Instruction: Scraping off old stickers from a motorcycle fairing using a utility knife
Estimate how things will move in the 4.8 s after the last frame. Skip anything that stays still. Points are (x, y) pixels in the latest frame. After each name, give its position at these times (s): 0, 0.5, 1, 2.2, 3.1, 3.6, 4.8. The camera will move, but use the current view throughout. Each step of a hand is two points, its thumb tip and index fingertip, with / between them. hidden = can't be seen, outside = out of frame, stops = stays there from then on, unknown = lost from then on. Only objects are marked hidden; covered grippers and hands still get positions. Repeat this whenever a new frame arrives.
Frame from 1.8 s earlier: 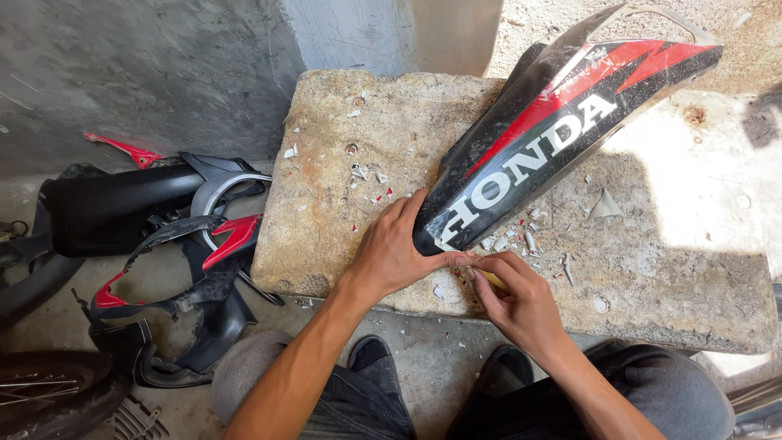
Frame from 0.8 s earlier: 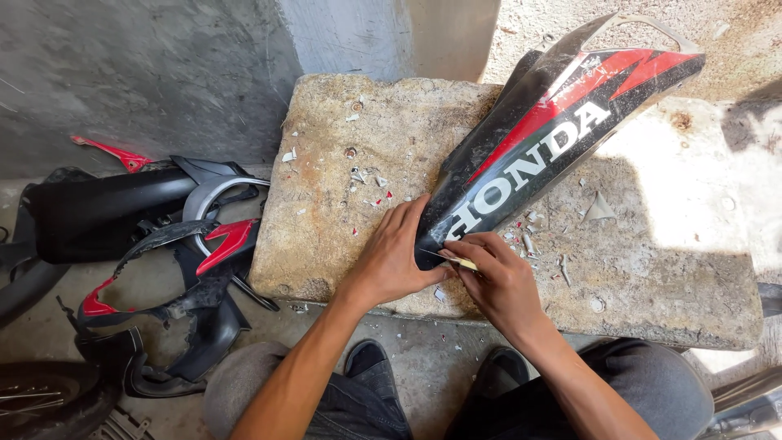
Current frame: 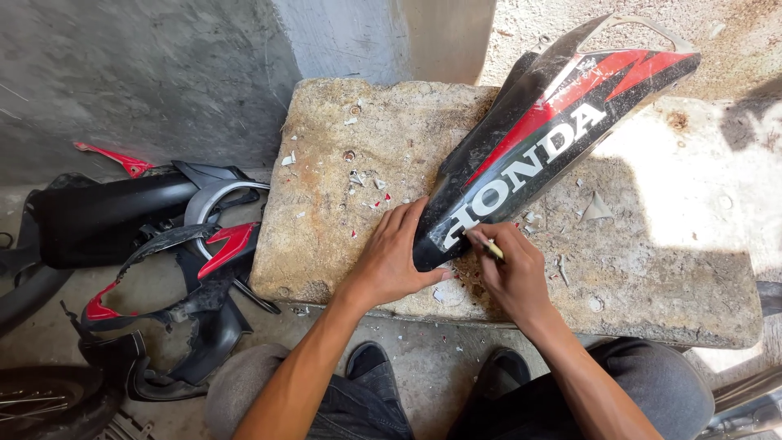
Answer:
yellow utility knife: (491, 247) (451, 278) (479, 255) (463, 268) (455, 269) (466, 267) (487, 271)
left hand: (444, 276)/(426, 201) (440, 275)/(423, 200) (444, 275)/(424, 200) (448, 275)/(425, 200) (446, 274)/(427, 198) (451, 275)/(428, 200) (469, 270)/(419, 197)
right hand: (476, 237)/(474, 237) (459, 269)/(452, 250) (467, 245)/(466, 234) (448, 261)/(449, 243) (446, 262)/(455, 249) (449, 253)/(452, 249) (476, 277)/(473, 264)

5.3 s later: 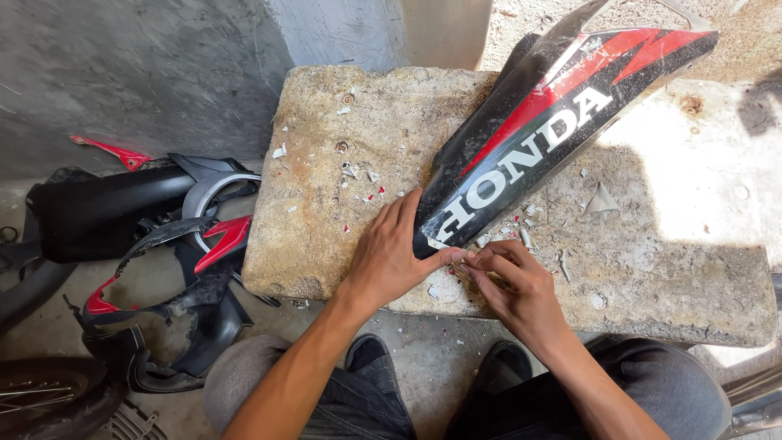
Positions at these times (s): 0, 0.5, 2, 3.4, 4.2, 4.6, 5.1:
yellow utility knife: (486, 269) (492, 265) (485, 268) (465, 249) (466, 246) (458, 253) (496, 235)
left hand: (461, 251)/(422, 190) (468, 261)/(425, 191) (467, 257)/(425, 191) (444, 270)/(425, 191) stops
right hand: (470, 268)/(473, 271) (474, 264)/(478, 263) (465, 266)/(471, 262) (461, 249)/(458, 235) (464, 251)/(459, 238) (453, 253)/(455, 240) (481, 228)/(481, 222)

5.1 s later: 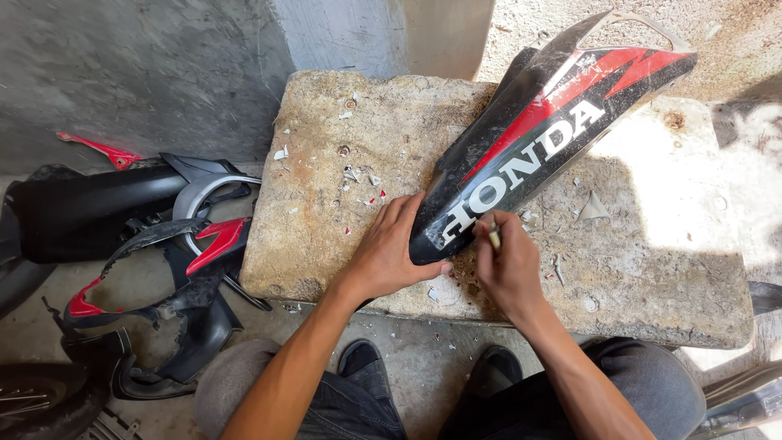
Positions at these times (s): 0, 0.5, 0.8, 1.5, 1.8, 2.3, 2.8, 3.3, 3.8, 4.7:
yellow utility knife: (494, 237) (498, 243) (503, 266) (491, 260) (489, 259) (492, 262) (490, 266) (492, 265) (494, 263) (473, 255)
left hand: (443, 270)/(422, 196) (456, 269)/(424, 194) (465, 275)/(424, 190) (471, 259)/(423, 178) (469, 254)/(424, 179) (472, 250)/(427, 180) (471, 258)/(426, 182) (473, 252)/(427, 183) (472, 249)/(427, 185) (457, 261)/(429, 192)
right hand: (479, 230)/(479, 225) (472, 240)/(480, 212) (495, 269)/(499, 256) (488, 269)/(478, 257) (485, 265)/(476, 255) (483, 267)/(472, 257) (483, 271)/(474, 262) (482, 267)/(473, 258) (484, 264)/(477, 255) (465, 258)/(464, 240)

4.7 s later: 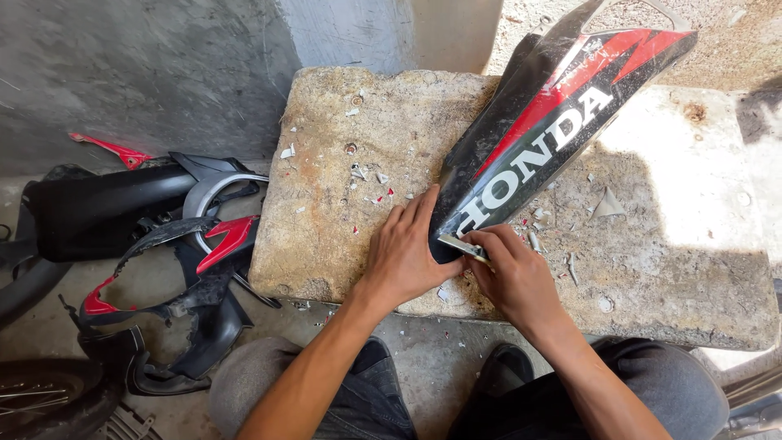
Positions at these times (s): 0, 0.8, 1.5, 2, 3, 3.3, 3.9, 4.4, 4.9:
yellow utility knife: (479, 254) (494, 241) (468, 251) (515, 240) (544, 219) (510, 252) (474, 256) (477, 251) (491, 230)
right hand: (471, 257)/(470, 240) (476, 238)/(474, 232) (472, 251)/(471, 233) (489, 228)/(491, 231) (524, 201)/(523, 198) (477, 250)/(478, 238) (474, 249)/(474, 235) (476, 237)/(476, 230) (492, 220)/(494, 210)

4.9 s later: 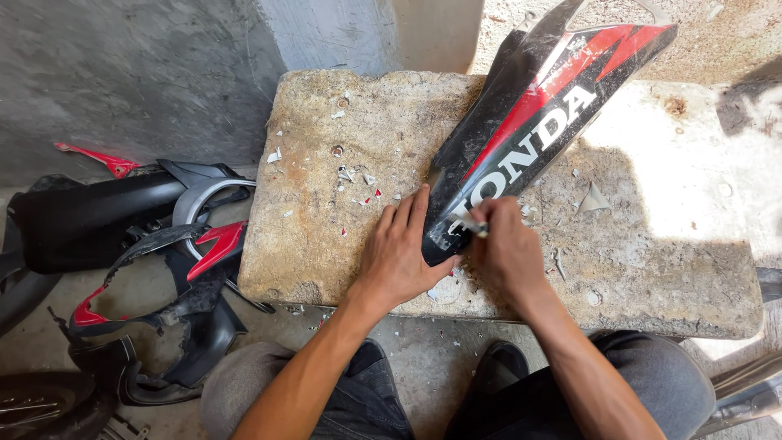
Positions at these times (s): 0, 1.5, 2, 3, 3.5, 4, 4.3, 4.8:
yellow utility knife: (478, 229) (468, 250) (524, 222) (586, 248) stops
right hand: (480, 218)/(481, 209) (470, 254)/(464, 232) (504, 210)/(504, 204) (468, 244)/(456, 231) (463, 242)/(463, 237) (469, 241)/(469, 231) (464, 236)/(466, 231) (462, 248)/(458, 236)

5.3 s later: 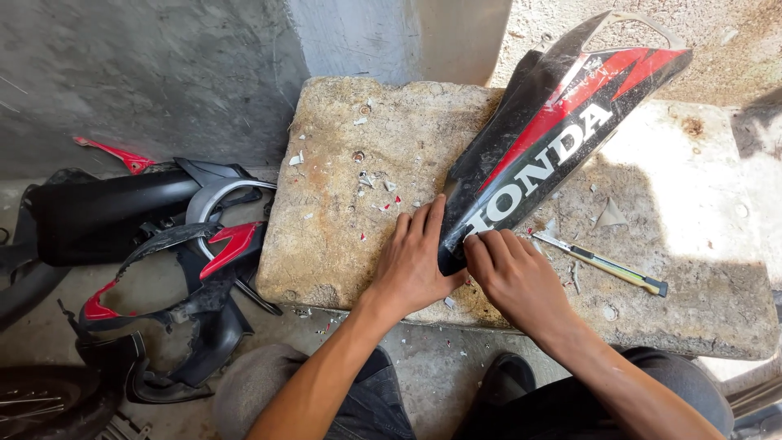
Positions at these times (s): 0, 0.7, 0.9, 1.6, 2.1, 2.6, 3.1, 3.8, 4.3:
right hand: (474, 254)/(474, 243) (481, 249)/(478, 239) (482, 245)/(482, 239) (482, 240)/(481, 234) (474, 255)/(472, 243) (477, 245)/(477, 237) (477, 248)/(477, 236) (473, 238)/(480, 236) (501, 225)/(490, 227)

